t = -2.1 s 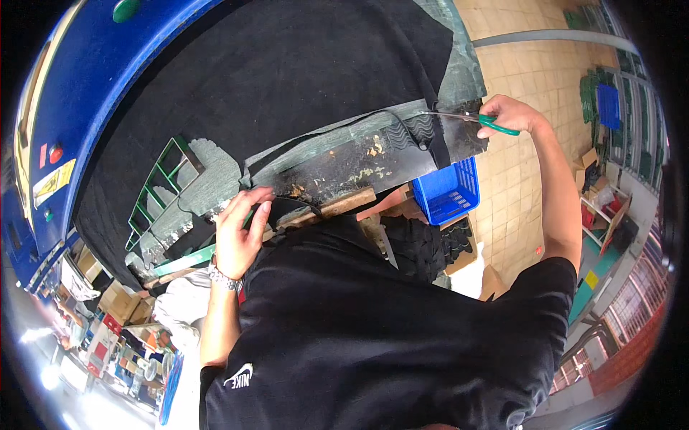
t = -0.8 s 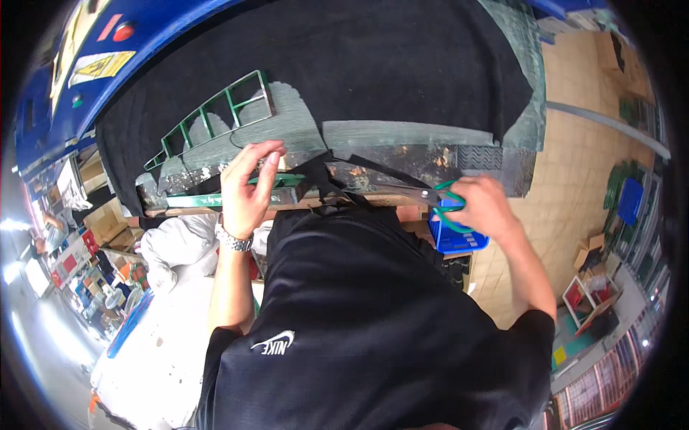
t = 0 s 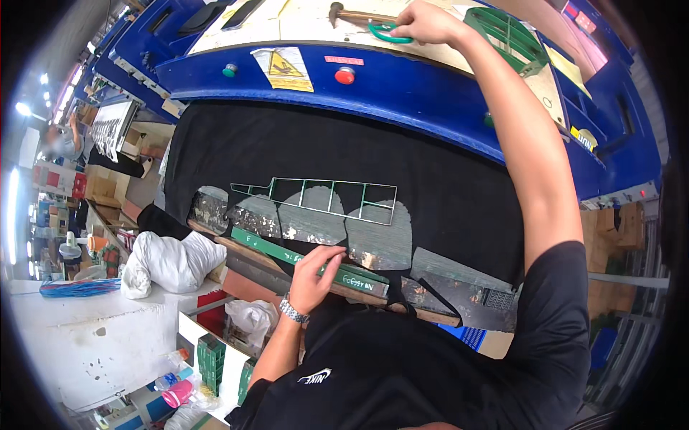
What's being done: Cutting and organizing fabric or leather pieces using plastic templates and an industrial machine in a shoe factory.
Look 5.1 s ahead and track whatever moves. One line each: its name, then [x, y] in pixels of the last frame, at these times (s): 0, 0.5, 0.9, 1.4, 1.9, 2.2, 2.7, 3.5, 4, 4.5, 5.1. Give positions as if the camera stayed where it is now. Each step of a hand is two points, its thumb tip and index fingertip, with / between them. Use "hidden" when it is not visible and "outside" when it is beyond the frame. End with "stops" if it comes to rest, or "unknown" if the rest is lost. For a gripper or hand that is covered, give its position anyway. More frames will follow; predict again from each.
green ladder-shaped cutting die: [318, 197] [318, 197] [318, 197] [318, 197] [318, 197] [322, 197] [464, 239] [474, 247] [469, 247] [475, 243] [469, 248]
large black leather sheet: [350, 156] [350, 156] [427, 197] [395, 196] [385, 175] stops
left hand: [343, 258]/[346, 250] [347, 251]/[350, 245] [404, 258]/[405, 247] [406, 261]/[405, 249] [315, 243]/[311, 236] [292, 247]/[291, 241] [354, 233]/[353, 224] [388, 244]/[383, 219] [385, 246]/[379, 222] [400, 244]/[395, 220] [394, 250]/[390, 227]
right hand: [399, 33]/[400, 32] [517, 195]/[524, 197] [538, 241]/[542, 248] [529, 221]/[540, 210] [393, 206]/[400, 178] [335, 217]/[335, 180] [489, 266]/[497, 232] [530, 278]/[540, 263] [522, 282]/[532, 267] stops

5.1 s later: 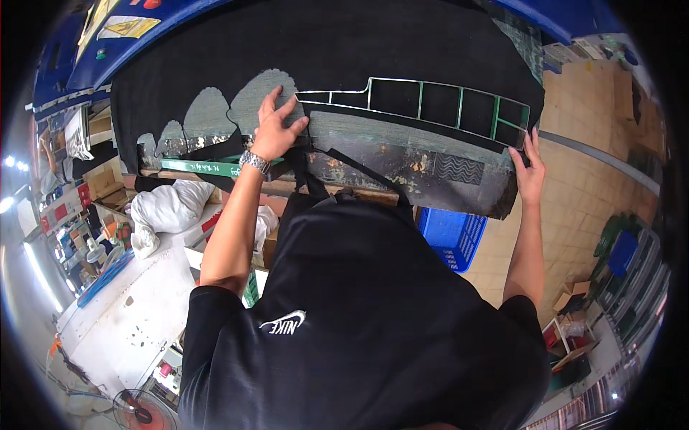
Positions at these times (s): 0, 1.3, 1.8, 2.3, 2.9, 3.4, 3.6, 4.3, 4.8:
green ladder-shaped cutting die with white writing: [215, 168] [215, 168] [215, 168] [232, 176] [159, 190] [187, 1] outside [393, 46] [409, 49]
right hand: [513, 148]/[525, 131] [509, 153]/[521, 137] [525, 156]/[533, 140] [501, 118]/[501, 103] [367, 104]/[358, 89] [307, 143]/[338, 33] [409, 89]/[430, 8] [451, 78]/[439, 34] [460, 82]/[448, 40]

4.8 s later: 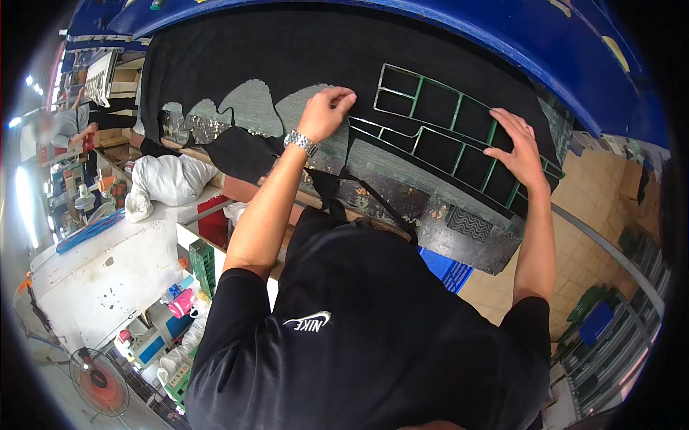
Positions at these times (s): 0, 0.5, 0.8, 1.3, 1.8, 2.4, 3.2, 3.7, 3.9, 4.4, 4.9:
green ladder-shaped cutting die: [461, 158] [461, 158] [461, 158] [461, 158] [461, 158] [461, 158] [461, 158] [461, 158] [453, 146] [446, 144] [438, 152]
large black leather sheet: [339, 48] [339, 48] [339, 48] [339, 48] [326, 24] [256, 64] [266, 53] [332, 32] [316, 51] stops
sliding press table with gray-green cutting board: [334, 167] [334, 167] [334, 167] [334, 167] [348, 112] [365, 58] [360, 54] [342, 135] [329, 162] stops
long tapered black leather piece: hidden hidden hidden hidden hidden hidden hidden hidden [443, 139] [419, 159] [392, 204]
left hand: [352, 97]/[349, 93] [356, 102]/[353, 97] [352, 96]/[350, 93] [352, 92]/[350, 90] [354, 161]/[352, 146] [368, 121]/[371, 102] [365, 118]/[371, 92] [341, 125]/[328, 94] [353, 129]/[341, 95] [364, 141]/[356, 128] [301, 209]/[291, 204]
right hand: [490, 153]/[493, 112] [543, 155]/[552, 150] [545, 170]/[548, 167] [547, 173]/[547, 169] [499, 96]/[505, 83] [415, 88]/[427, 89] [428, 137]/[442, 126] [431, 160]/[443, 147] [435, 161]/[440, 158] [461, 178]/[469, 176] [448, 183]/[455, 183]

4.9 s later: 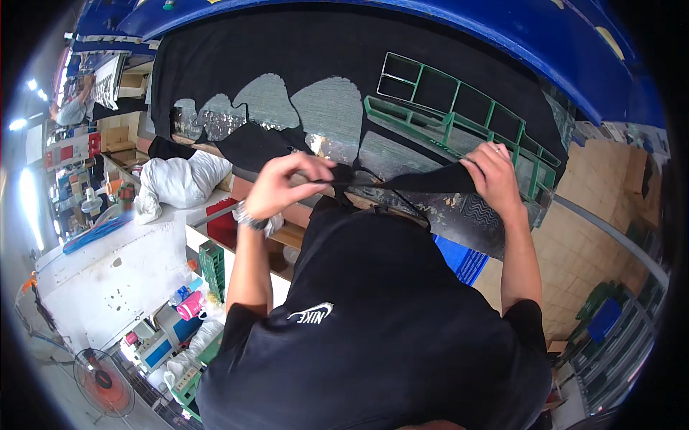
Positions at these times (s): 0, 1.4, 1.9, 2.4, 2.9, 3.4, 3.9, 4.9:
green ladder-shaped cutting die: [452, 137] [464, 150] stops
green ladder-shaped cutting die with white writing: [472, 105] [472, 105] [472, 105] [465, 102] [482, 79] [466, 82] [463, 77] [463, 77]
long tapered black leather piece: [415, 181] [260, 117] [273, 107] stops
long tapered black leather piece: [472, 106] [472, 106] [472, 106] [472, 106] [454, 112] [304, 97] [266, 139] [243, 199]
left hand: [323, 187]/[313, 182] [264, 185]/[271, 168] [251, 189]/[247, 184] [355, 82]/[359, 73] [394, 76]/[392, 64] [228, 108]/[229, 101] [192, 162]/[192, 150] [164, 200]/[165, 193]
right hand: [466, 162]/[472, 162] [268, 23]/[276, 17] [356, 50]/[360, 32] [474, 124]/[473, 82] [500, 119]/[506, 70] [473, 101]/[475, 63] [273, 152]/[272, 125] [261, 174]/[264, 169]

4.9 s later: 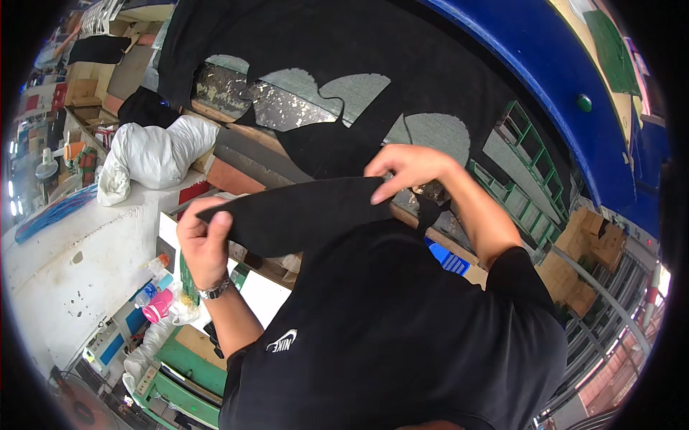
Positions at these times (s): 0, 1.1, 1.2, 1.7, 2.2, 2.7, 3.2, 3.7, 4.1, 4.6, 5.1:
long tapered black leather piece: [382, 110] [382, 110] [382, 110] [382, 110] [363, 137] [290, 199] [197, 251] [201, 277] [262, 328] [288, 328] [288, 328]
long tapered black leather piece: [301, 213] [366, 132] [363, 132] [371, 119] [366, 140] [277, 238] [194, 265] [202, 283] [261, 331] [288, 328] [288, 328]
left hand: [224, 216]/[222, 203] [296, 198]/[299, 195] [297, 200]/[300, 198] [300, 204]/[302, 200] [321, 154]/[310, 125] [338, 200]/[354, 172] [263, 256]/[265, 239] [243, 304]/[241, 293] [297, 308]/[297, 305] [312, 298]/[312, 292] [284, 297]/[287, 292]
right hand: [378, 204]/[370, 194] [425, 59]/[431, 61] [422, 57]/[429, 59] [418, 58]/[427, 53] [409, 65]/[426, 56] [195, 296]/[120, 296] [50, 251]/[31, 246] [104, 257]/[100, 250] [226, 348]/[225, 346] [273, 320]/[269, 320] [255, 170]/[259, 158]

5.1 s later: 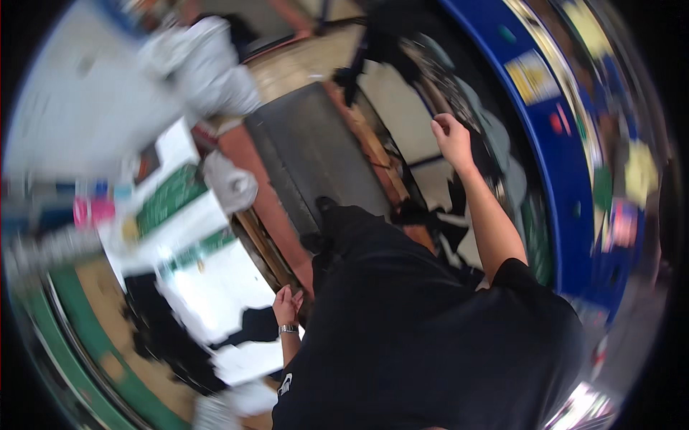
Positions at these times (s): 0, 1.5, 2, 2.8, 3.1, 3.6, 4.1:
green ladder-shaped cutting die: hidden [531, 243] [525, 189] [525, 169] [523, 173] [516, 170] [511, 171]
green ladder-shaped cutting die with white writing: [541, 235] [541, 235] [541, 235] [538, 234] [537, 233] [534, 258] [527, 256]
left hand: [287, 286]/[289, 284] [593, 181]/[625, 206] [533, 116]/[533, 127] [514, 166]/[507, 175] [513, 174]/[504, 177] [498, 154]/[491, 155] [497, 145]/[488, 144]
right hand: [432, 128]/[435, 125] [524, 264]/[536, 246] [516, 221]/[524, 202] [551, 245]/[545, 250] [534, 247]/[537, 250] [543, 280]/[541, 281] [537, 280]/[542, 283]

